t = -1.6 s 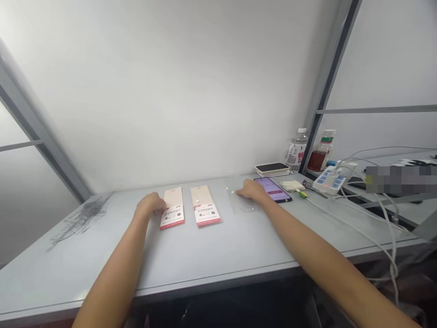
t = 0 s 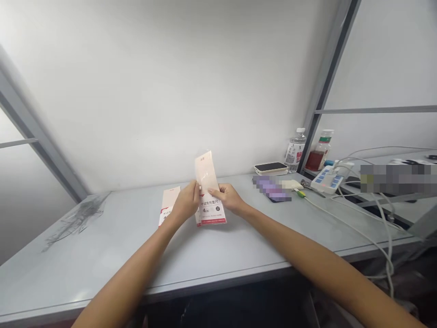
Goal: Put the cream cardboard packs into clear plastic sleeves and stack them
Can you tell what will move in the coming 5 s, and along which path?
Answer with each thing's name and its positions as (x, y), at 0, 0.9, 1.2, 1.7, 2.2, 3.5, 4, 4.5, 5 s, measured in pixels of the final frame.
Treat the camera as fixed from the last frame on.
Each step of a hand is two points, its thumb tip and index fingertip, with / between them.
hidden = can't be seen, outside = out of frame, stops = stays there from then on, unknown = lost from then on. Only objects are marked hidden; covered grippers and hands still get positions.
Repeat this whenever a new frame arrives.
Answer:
cream cardboard pack with red trim: (209, 188) (211, 182) (212, 180) (214, 178) (214, 177) (217, 175) (218, 174) (217, 175) (213, 187)
clear plastic sleeve: (208, 188) (208, 181) (210, 180) (211, 177) (213, 176) (215, 174) (216, 173) (215, 174) (213, 187)
left hand: (199, 185)/(197, 195) (188, 177)/(191, 187) (189, 177)/(191, 186) (189, 176)/(190, 184) (186, 176)/(187, 178) (196, 179)/(193, 177) (197, 180)/(191, 178) (197, 183)/(190, 176) (201, 182)/(203, 188)
right hand: (208, 189)/(207, 197) (212, 182)/(210, 180) (213, 181)/(213, 178) (216, 179)/(214, 176) (217, 178)/(214, 176) (220, 177)/(218, 173) (222, 176)/(220, 172) (220, 177)/(218, 172) (215, 177)/(210, 181)

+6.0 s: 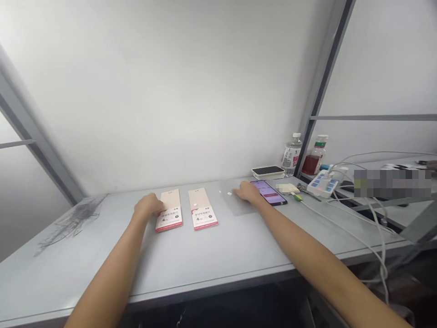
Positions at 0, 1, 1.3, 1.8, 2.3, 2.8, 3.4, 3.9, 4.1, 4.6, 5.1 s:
cream cardboard pack with red trim: (202, 208) (208, 194) (215, 188) (215, 189) (215, 190) (215, 191) (213, 191) (211, 182) (209, 184) (186, 193) (172, 209)
clear plastic sleeve: (202, 208) (205, 195) (209, 190) (209, 192) (209, 192) (209, 193) (208, 193) (208, 181) (208, 182) (227, 181) (240, 197)
left hand: (164, 204)/(157, 202) (197, 197)/(195, 205) (202, 193)/(199, 200) (202, 197)/(199, 205) (201, 196)/(198, 207) (200, 196)/(202, 205) (201, 194)/(199, 206) (195, 187)/(189, 177) (196, 187)/(198, 188) (179, 187)/(178, 193) (168, 195)/(163, 200)
right hand: (234, 191)/(239, 192) (209, 191)/(214, 200) (208, 194)/(208, 198) (209, 197)/(212, 203) (209, 198)/(214, 204) (210, 197)/(209, 203) (208, 198)/(212, 206) (210, 189)/(207, 186) (210, 188)/(207, 184) (231, 175)/(227, 182) (239, 184)/(243, 186)

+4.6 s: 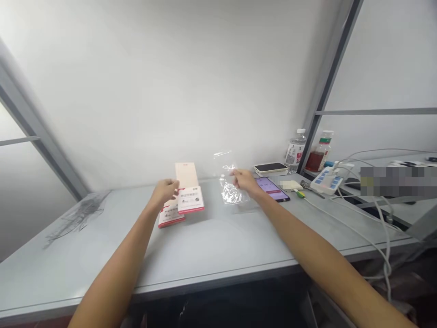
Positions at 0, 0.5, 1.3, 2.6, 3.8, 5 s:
cream cardboard pack with red trim: (188, 188) (174, 204) (174, 205) (192, 177) (200, 182) (201, 183)
clear plastic sleeve: (229, 178) (243, 193) (240, 195) (228, 176) stops
left hand: (181, 183)/(180, 189) (171, 191)/(165, 196) (182, 206)/(170, 206) (191, 180)/(189, 179) (199, 184)/(198, 178) (200, 184)/(199, 178)
right hand: (233, 171)/(230, 178) (242, 181)/(245, 182) (239, 193)/(248, 192) (227, 172)/(230, 176) (232, 171)/(223, 169) (233, 172)/(223, 161)

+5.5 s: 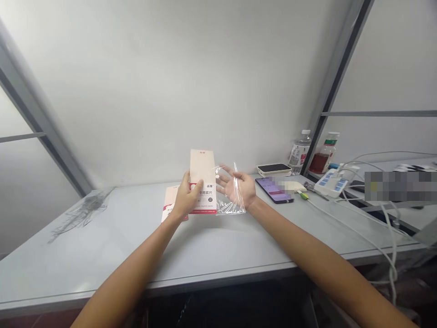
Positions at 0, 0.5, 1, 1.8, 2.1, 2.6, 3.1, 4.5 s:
cream cardboard pack with red trim: (203, 181) (204, 182) (209, 184) (210, 188) (209, 189) (212, 193) (216, 193) (211, 192)
clear plastic sleeve: (230, 185) (229, 187) (226, 182) (228, 186) (227, 186) (213, 192) (215, 193) (211, 191)
left hand: (201, 181)/(199, 170) (204, 181)/(198, 170) (205, 180)/(208, 183) (206, 186)/(210, 185) (203, 182)/(208, 188) (210, 189)/(203, 193) (209, 187)/(208, 193) (209, 189)/(207, 194)
right hand: (233, 173)/(222, 164) (231, 175)/(219, 165) (226, 171)/(218, 169) (224, 173)/(218, 178) (224, 174)/(218, 179) (217, 179)/(211, 182) (219, 177)/(213, 183) (215, 188)/(212, 192)

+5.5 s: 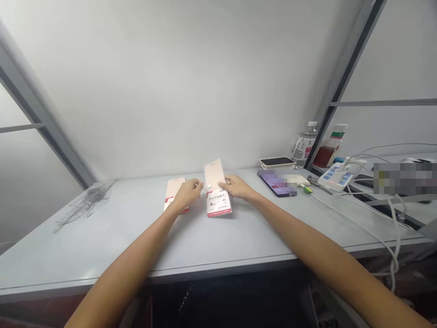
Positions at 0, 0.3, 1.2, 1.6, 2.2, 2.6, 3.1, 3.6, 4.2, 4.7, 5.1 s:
cream cardboard pack with red trim: (173, 192) (173, 192) (176, 196) (177, 186) (211, 176) (204, 170) stops
cream cardboard pack with red trim: (217, 189) (217, 192) (222, 205) stops
clear plastic sleeve: hidden hidden (247, 190) (247, 187) (227, 171) (228, 162) (232, 163) (232, 169) (234, 174) (230, 175) (229, 173)
clear plastic sleeve: (217, 189) (217, 192) (222, 205) stops
left hand: (205, 183)/(202, 191) (205, 186)/(200, 191) (183, 201)/(169, 200) (180, 189)/(174, 188) (208, 181)/(208, 175) (201, 174)/(201, 168) (205, 176)/(205, 165) (205, 173)/(204, 164) stops
right hand: (217, 184)/(215, 183) (218, 181)/(218, 183) (240, 186)/(250, 185) (246, 179)/(248, 178) (227, 170)/(232, 173) (230, 169)/(235, 170) (235, 165)/(235, 164) (235, 168)/(229, 159) (236, 163)/(221, 159) (229, 165)/(216, 161) (230, 163)/(217, 159)

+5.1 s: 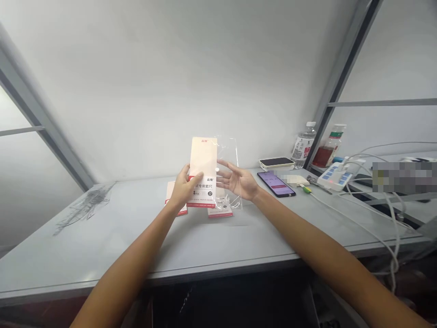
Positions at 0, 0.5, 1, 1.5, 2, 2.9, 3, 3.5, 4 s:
cream cardboard pack with red trim: (203, 172) (210, 176) (217, 181) (219, 182) (216, 179) (213, 186) (214, 185) (217, 197) (217, 197)
clear plastic sleeve: (228, 174) (227, 175) (219, 181) (219, 180) (216, 178) (213, 186) (214, 185) (217, 197) (217, 197)
left hand: (203, 173)/(201, 165) (204, 173)/(209, 178) (212, 182)/(203, 188) (212, 180)/(207, 188) (193, 165)/(207, 179) (210, 180)/(208, 192) (210, 179)/(209, 192) (199, 182)/(189, 195) (186, 196)/(173, 197)
right hand: (229, 164)/(216, 160) (224, 167)/(215, 166) (221, 172)/(212, 176) (220, 174)/(212, 175) (219, 175)/(213, 178) (216, 182)/(211, 185) (215, 180)/(213, 185) (221, 191)/(224, 190) (236, 185)/(246, 185)

